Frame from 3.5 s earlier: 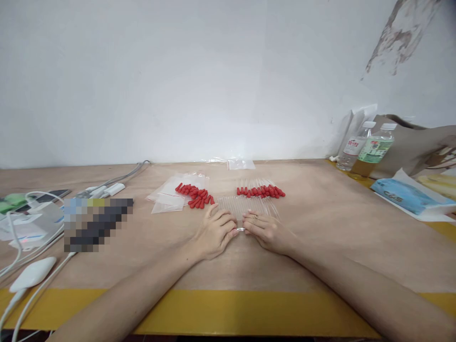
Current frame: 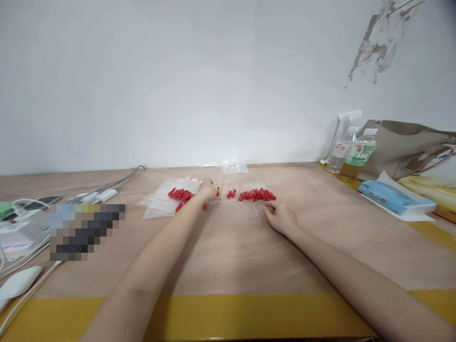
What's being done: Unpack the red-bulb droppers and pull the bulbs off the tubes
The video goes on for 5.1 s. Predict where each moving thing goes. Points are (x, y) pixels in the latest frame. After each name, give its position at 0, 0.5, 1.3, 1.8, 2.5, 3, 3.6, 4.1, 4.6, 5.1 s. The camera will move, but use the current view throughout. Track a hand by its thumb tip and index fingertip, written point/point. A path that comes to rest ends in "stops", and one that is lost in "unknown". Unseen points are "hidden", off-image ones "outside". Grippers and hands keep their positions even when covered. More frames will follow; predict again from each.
red rubber bulb: (217, 192) (219, 224) (227, 232) (172, 198) hidden hidden hidden hidden hidden hidden
clear dropper tube: (221, 184) (231, 219) (233, 232) (258, 204) (261, 209) hidden hidden hidden hidden hidden
red rubber bulb: (229, 194) (229, 194) (229, 194) (229, 194) (229, 194) (223, 203) (215, 217) (225, 230) (193, 213) (168, 199)
clear dropper tube: hidden hidden hidden hidden hidden hidden (230, 214) (232, 229) (231, 235) (264, 203)
left hand: (217, 191)/(212, 183) (217, 229)/(219, 225) (227, 235)/(228, 233) (180, 197)/(180, 196) (209, 194)/(207, 194) (231, 192)/(226, 195) (218, 219)/(218, 215) (227, 232)/(228, 229) (225, 236)/(223, 243) (176, 198)/(176, 197)
right hand: (266, 208)/(264, 207) (239, 230)/(234, 213) (240, 234)/(229, 232) (263, 207)/(259, 202) (265, 207)/(262, 208) (256, 210)/(259, 207) (246, 221)/(244, 202) (235, 234)/(228, 228) (243, 236)/(233, 235) (268, 205)/(264, 203)

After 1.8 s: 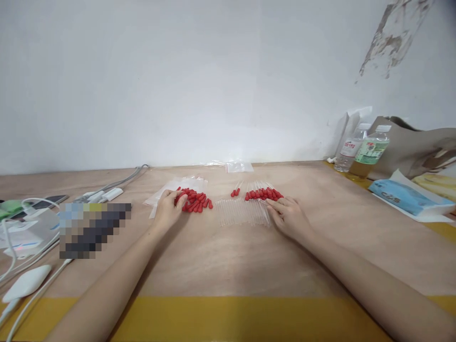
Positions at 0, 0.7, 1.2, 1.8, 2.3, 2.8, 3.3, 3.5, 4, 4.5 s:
red rubber bulb: (233, 193) (233, 193) (229, 203) (222, 217) (233, 230) (199, 212) (175, 198) (174, 200) hidden hidden
clear dropper tube: hidden hidden hidden (237, 214) (240, 229) (240, 235) (272, 202) (273, 202) (268, 209) hidden
left hand: (186, 196)/(186, 195) (215, 193)/(214, 193) (237, 191)/(232, 194) (225, 219)/(225, 214) (235, 232)/(236, 229) (233, 236)/(231, 243) (182, 197)/(182, 196) (182, 201)/(181, 201) (187, 193)/(184, 195) (241, 190)/(233, 191)
right hand: (272, 206)/(267, 202) (273, 207)/(270, 207) (264, 209)/(267, 206) (255, 221)/(253, 201) (244, 234)/(236, 228) (252, 237)/(242, 235) (276, 205)/(272, 203) (279, 205)/(274, 200) (270, 209)/(269, 208) (276, 201)/(273, 202)

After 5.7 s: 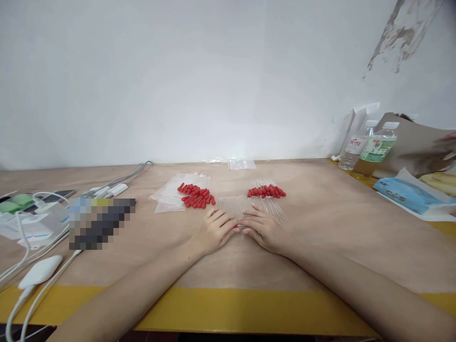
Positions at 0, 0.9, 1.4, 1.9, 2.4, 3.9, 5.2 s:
red rubber bulb: (236, 226) (181, 191) (178, 195) hidden hidden hidden hidden
clear dropper tube: (241, 225) (271, 195) (280, 195) (279, 205) hidden hidden hidden
red rubber bulb: hidden hidden hidden hidden hidden (232, 229) (182, 193)
clear dropper tube: hidden hidden hidden hidden hidden (239, 229) (260, 203)
left hand: (237, 229)/(238, 224) (187, 188)/(189, 189) (186, 196)/(184, 198) (195, 191)/(193, 191) (251, 193)/(243, 194) (233, 231)/(230, 235) (188, 195)/(189, 188)
right hand: (245, 230)/(238, 225) (278, 199)/(275, 198) (287, 199)/(283, 198) (284, 204)/(281, 201) (283, 201)/(279, 203) (243, 230)/(242, 230) (263, 205)/(258, 202)

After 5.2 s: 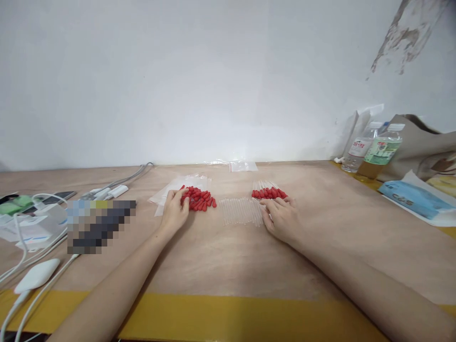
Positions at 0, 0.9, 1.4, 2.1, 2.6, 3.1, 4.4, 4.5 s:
red rubber bulb: hidden hidden (249, 186) (234, 228) (235, 231) (185, 199) hidden hidden
clear dropper tube: hidden hidden (254, 183) (245, 228) (241, 231) (265, 200) hidden hidden
left hand: (189, 197)/(190, 190) (248, 195)/(244, 196) (253, 184)/(250, 189) (234, 233)/(236, 225) (235, 230)/(234, 235) (193, 197)/(192, 195) (255, 192)/(246, 193) (256, 192)/(246, 190)
right hand: (265, 208)/(260, 205) (271, 201)/(269, 201) (278, 199)/(276, 199) (247, 228)/(245, 226) (247, 232)/(247, 233) (271, 202)/(266, 197) (272, 202)/(276, 214) (272, 201)/(276, 212)

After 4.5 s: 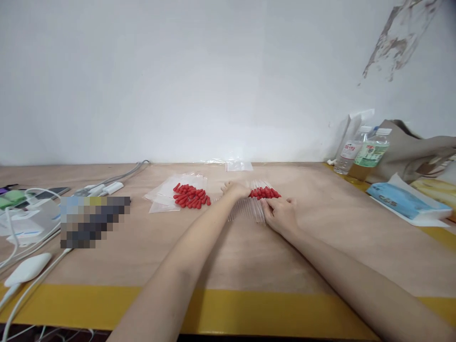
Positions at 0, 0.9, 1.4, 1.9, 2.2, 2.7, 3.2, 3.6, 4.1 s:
red rubber bulb: hidden (225, 220) (229, 224) (231, 229) (231, 229) (173, 192) (168, 193) (164, 194) hidden
clear dropper tube: hidden (242, 219) (239, 223) (237, 229) (238, 230) (266, 195) (260, 206) (259, 205) hidden
left hand: (250, 191)/(240, 190) (222, 225)/(222, 224) (227, 229)/(231, 222) (231, 233)/(232, 228) (230, 231)/(227, 233) (176, 191)/(180, 188) (176, 192)/(172, 191) (171, 190)/(169, 190) (180, 195)/(179, 193)
right hand: (265, 200)/(268, 211) (251, 218)/(246, 205) (245, 223)/(242, 224) (240, 230)/(235, 229) (241, 230)/(242, 231) (272, 198)/(266, 193) (264, 206)/(261, 206) (263, 202)/(263, 202) (268, 191)/(266, 193)

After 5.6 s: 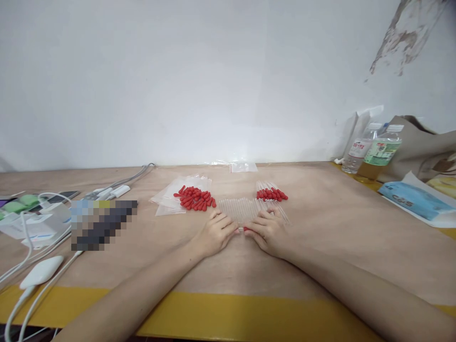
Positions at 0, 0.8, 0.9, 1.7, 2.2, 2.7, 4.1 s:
red rubber bulb: (247, 229) (292, 199) (292, 200) hidden hidden (284, 206) (284, 206)
clear dropper tube: (239, 229) (222, 205) (226, 206) (222, 210) hidden hidden hidden
red rubber bulb: hidden hidden hidden hidden (275, 188) (249, 220) (297, 195)
clear dropper tube: hidden hidden hidden hidden (269, 185) (239, 220) (215, 198)
left hand: (238, 231)/(237, 230) (222, 209)/(229, 203) (223, 207)/(231, 201) (222, 221)/(227, 213) (218, 217)/(221, 205) (235, 223)/(237, 219) (212, 204)/(217, 198)
right hand: (247, 230)/(244, 228) (288, 200)/(284, 197) (290, 204)/(288, 200) (275, 193)/(275, 192) (271, 186)/(271, 191) (256, 222)/(250, 218) (295, 197)/(292, 193)

